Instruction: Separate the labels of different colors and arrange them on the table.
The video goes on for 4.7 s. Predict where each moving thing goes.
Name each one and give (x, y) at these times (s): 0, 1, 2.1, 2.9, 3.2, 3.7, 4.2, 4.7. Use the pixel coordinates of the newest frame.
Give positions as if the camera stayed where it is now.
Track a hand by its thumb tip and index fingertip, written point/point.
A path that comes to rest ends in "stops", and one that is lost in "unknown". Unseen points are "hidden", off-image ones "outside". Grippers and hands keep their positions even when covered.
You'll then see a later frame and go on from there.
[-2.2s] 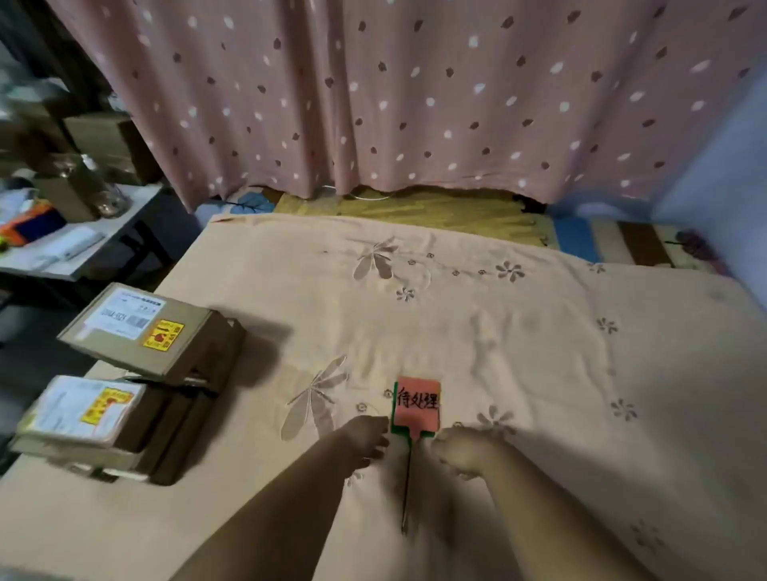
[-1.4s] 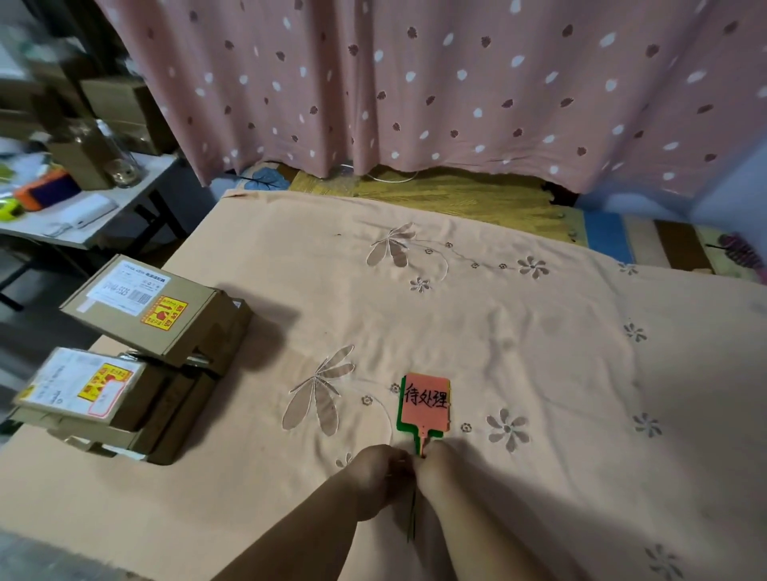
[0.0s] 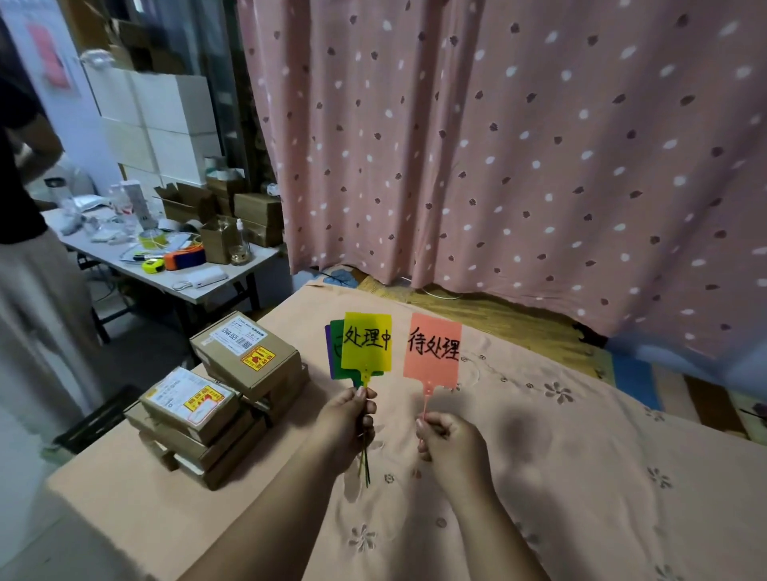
red label tag: (433, 350) (405, 381) stops
yellow label tag: (367, 341) (354, 312) (400, 332) (475, 359) (504, 384) (502, 413) (504, 412) (509, 420)
green label tag: (339, 349) (332, 317) (374, 339) (391, 340) (402, 350) (407, 358) (418, 361) (454, 373)
purple label tag: (330, 351) (326, 313) (368, 333) (369, 333) (380, 346) (387, 354) (399, 358) (431, 369)
left hand: (365, 391)/(375, 397) (344, 353)/(351, 350) (390, 385)/(403, 384) (379, 378)/(392, 378) (395, 391)/(406, 390) (404, 403)/(416, 397) (418, 403)/(429, 398) (454, 421)/(467, 418)
right hand: (420, 424)/(415, 423) (393, 420)/(389, 417) (385, 403)/(383, 403) (459, 427)/(458, 425) (493, 448)/(490, 449) (497, 465)/(492, 470) (495, 462)/(492, 473) (469, 448)/(470, 447)

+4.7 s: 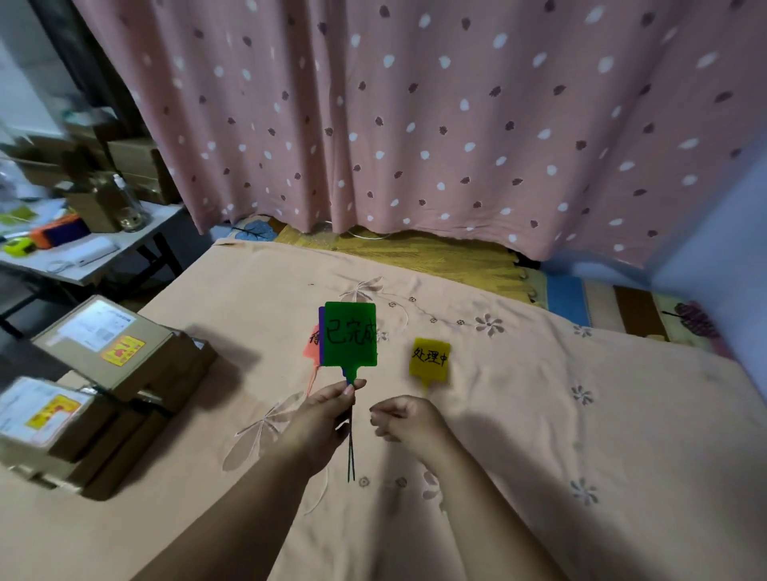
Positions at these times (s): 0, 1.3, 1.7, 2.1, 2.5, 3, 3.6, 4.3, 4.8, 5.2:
green label tag: (351, 334) (481, 349) (551, 369) (570, 370) (560, 375) (541, 390) stops
purple label tag: (321, 335) (413, 354) (442, 357) (462, 365) (477, 373) (466, 354) (474, 355) (569, 360) (692, 372) (690, 415)
left hand: (352, 390)/(367, 383) (407, 430)/(423, 427) (431, 428)/(448, 428) (460, 431)/(477, 430) (482, 435)/(499, 433) (471, 409)/(485, 403) (486, 413)/(501, 405) (584, 434)/(602, 427) (608, 441)/(621, 441) (587, 437)/(594, 438)
right hand: (372, 415)/(372, 414) (467, 456)/(468, 457) (543, 462)/(542, 464) (587, 449)/(584, 451) (581, 439)/(583, 443) (552, 441)/(554, 443) (553, 455)/(544, 451) (585, 486)/(589, 486) (699, 480)/(704, 478) (705, 498)/(703, 501)

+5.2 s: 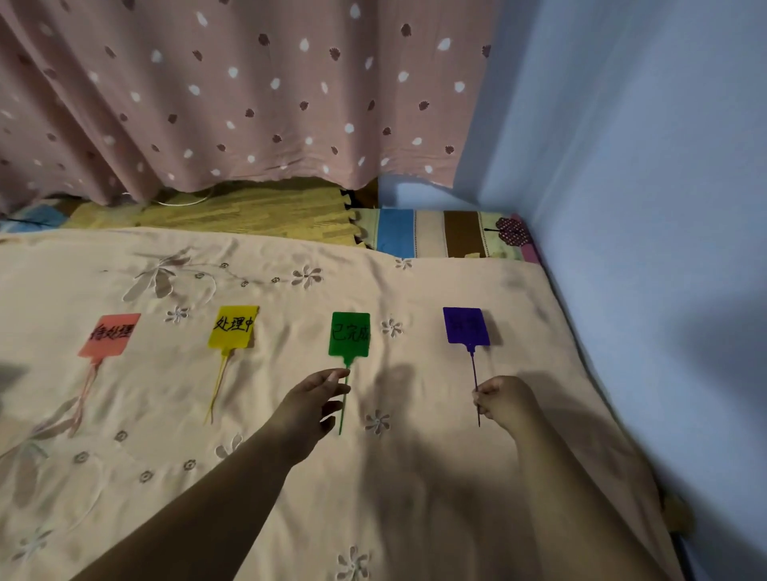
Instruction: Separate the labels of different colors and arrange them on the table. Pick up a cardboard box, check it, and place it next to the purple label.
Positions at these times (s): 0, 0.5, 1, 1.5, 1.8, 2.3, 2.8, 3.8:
left hand: (339, 374)/(351, 373) (337, 372)/(350, 372) (304, 380)/(315, 377) (158, 272)/(164, 247) outside/(3, 232) outside outside outside
right hand: (476, 398)/(474, 402) (483, 410)/(481, 414) (445, 377)/(449, 396) (288, 272)/(302, 273) (221, 242)/(256, 263) outside outside outside

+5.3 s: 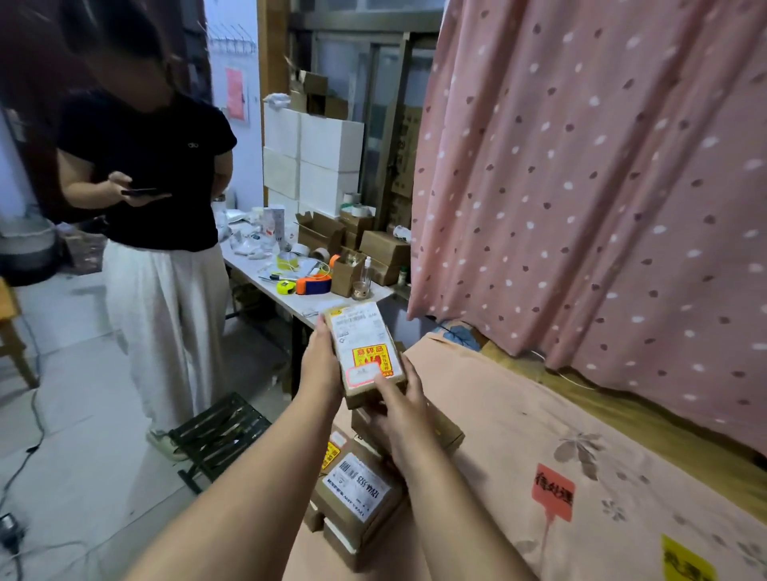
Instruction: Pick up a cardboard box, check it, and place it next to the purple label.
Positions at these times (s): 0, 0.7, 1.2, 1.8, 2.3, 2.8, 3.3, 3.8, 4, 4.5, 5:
small narrow cardboard box with shipping label: (364, 349) (514, 263) (657, 334) outside hidden hidden hidden hidden hidden hidden outside
left hand: (329, 313)/(347, 321) (458, 266)/(462, 241) (597, 324)/(618, 300) outside outside unknown
right hand: (371, 375)/(391, 353) (560, 320)/(532, 287) (687, 389)/(684, 351) outside unknown

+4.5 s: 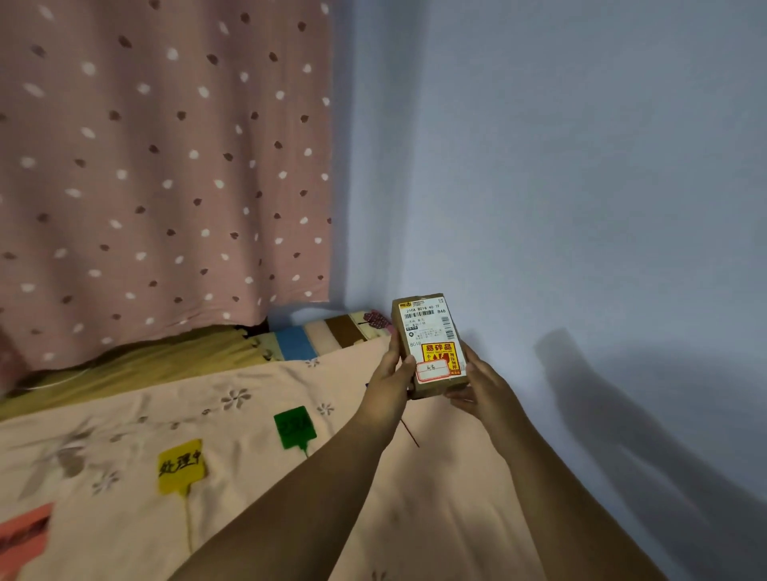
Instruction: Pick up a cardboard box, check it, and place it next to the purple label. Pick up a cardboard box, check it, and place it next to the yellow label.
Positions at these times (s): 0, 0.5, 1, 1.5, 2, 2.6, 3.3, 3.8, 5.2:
small narrow cardboard box with shipping label: (430, 344) (417, 359) (410, 414) (410, 422) stops
left hand: (412, 355)/(406, 326) (410, 372)/(408, 353) (411, 429)/(403, 411) (411, 439)/(398, 423) (356, 382)/(343, 373) (121, 404)/(105, 383) unknown
right hand: (464, 360)/(455, 342) (440, 369)/(430, 356) (431, 421)/(420, 412) (428, 429)/(420, 421) (413, 371)/(412, 361) (263, 356)/(264, 342) outside outside outside

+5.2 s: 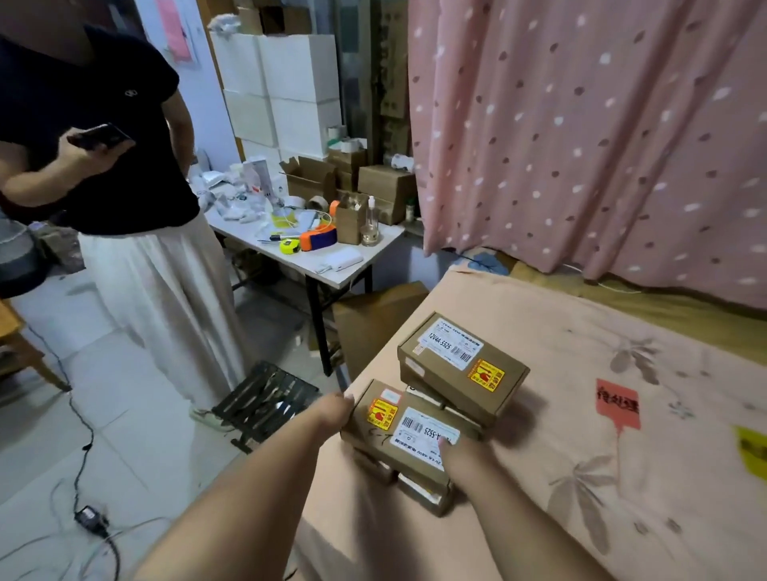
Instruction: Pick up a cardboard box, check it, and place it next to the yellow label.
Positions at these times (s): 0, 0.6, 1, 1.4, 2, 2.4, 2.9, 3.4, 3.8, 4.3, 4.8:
flat cardboard box marked 2-3: (407, 431) (368, 403) (339, 355) (429, 300) (530, 246) (703, 132) outside outside outside outside outside
left hand: (348, 396)/(347, 402) (315, 377)/(319, 388) (304, 314)/(302, 317) (396, 316)/(395, 283) (453, 204)/(443, 179) (510, 141)/(524, 93) (598, 137)/(602, 73) outside outside outside outside
right hand: (442, 435)/(463, 442) (403, 412)/(417, 416) (367, 399)/(382, 374) (434, 320)/(441, 332) (652, 217)/(645, 190) outside outside outside unknown

